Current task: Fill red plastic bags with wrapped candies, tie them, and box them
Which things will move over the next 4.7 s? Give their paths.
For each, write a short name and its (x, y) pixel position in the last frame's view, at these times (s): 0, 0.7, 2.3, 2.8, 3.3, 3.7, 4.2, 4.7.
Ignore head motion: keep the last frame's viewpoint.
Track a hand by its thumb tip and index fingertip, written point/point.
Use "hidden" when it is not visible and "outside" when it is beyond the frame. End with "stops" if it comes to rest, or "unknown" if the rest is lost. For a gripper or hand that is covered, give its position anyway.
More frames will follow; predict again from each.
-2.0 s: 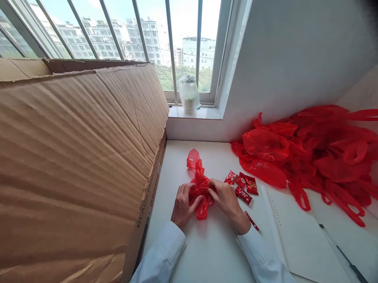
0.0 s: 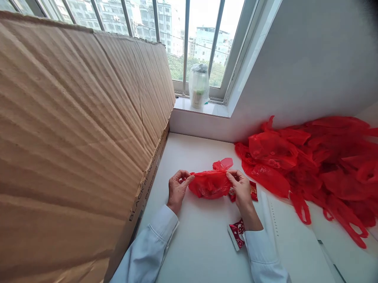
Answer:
red plastic bag of candies: (210, 183) (204, 179) (203, 179) (209, 189) (208, 187) (211, 186) (209, 185) (207, 187)
left hand: (192, 173)/(190, 179) (185, 172)/(184, 170) (200, 197)/(207, 196) (193, 200)/(199, 186) (188, 178)/(204, 169) (188, 179)/(203, 169) (194, 180)/(206, 175) (189, 203)/(203, 193)

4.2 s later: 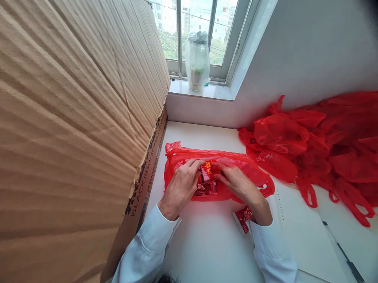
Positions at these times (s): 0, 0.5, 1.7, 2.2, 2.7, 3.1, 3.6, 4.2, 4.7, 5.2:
red plastic bag of candies: (213, 175) (209, 176) (213, 182) (212, 185) (210, 185) (213, 188) (207, 186) (229, 184) (224, 182) (242, 198)
left hand: (196, 171)/(208, 165) (192, 193)/(206, 182) unknown
right hand: (215, 173)/(210, 171) (218, 172)/(214, 169) (233, 160)/(233, 170) unknown

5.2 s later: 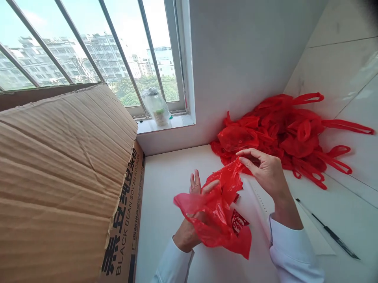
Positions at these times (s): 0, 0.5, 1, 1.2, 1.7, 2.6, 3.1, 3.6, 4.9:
red plastic bag of candies: (217, 211) (208, 204) (197, 221) (200, 216) (203, 206) (200, 219) (205, 240) (190, 223) (189, 219)
left hand: (223, 212)/(218, 194) (173, 184)/(176, 193) (184, 187)/(189, 187) (202, 201)/(201, 208) unknown
right hand: (242, 158)/(237, 157) (241, 159)/(237, 158) (191, 206)/(184, 196) (194, 186)/(199, 194) (208, 217)/(191, 211) (207, 204)/(206, 212) (195, 190)/(187, 201) (195, 201)/(191, 207) (193, 192)/(194, 197)

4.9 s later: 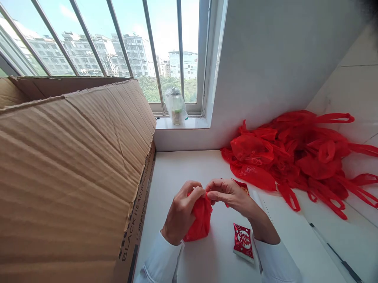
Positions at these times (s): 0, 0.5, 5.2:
left hand: (199, 195)/(204, 200) (192, 202)/(201, 200) unknown
right hand: (206, 192)/(205, 197) (205, 196)/(205, 200) (335, 129)/(331, 123)

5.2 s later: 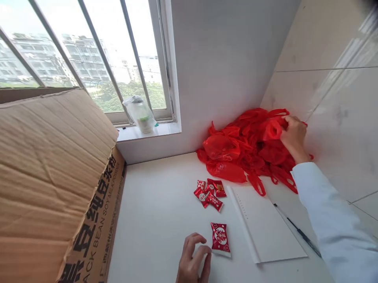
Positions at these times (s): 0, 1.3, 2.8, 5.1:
red plastic bag of candies: (276, 129) (163, 216) (165, 210) (164, 233)
right hand: (277, 125)/(274, 120) (188, 194)/(188, 193) (195, 185)/(197, 182) (175, 224)/(169, 235)

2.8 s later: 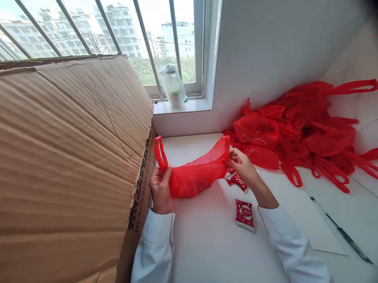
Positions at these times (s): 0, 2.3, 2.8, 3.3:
red plastic bag of candies: (195, 175) (192, 192) (191, 188) (204, 188)
red and gold candy packet: hidden (177, 189) (209, 196) (256, 206)
left hand: (171, 167)/(171, 168) (177, 215)/(170, 197) (175, 216)/(171, 192) (187, 200)/(189, 208)
right hand: (224, 157)/(225, 156) (203, 187)/(197, 194) unknown

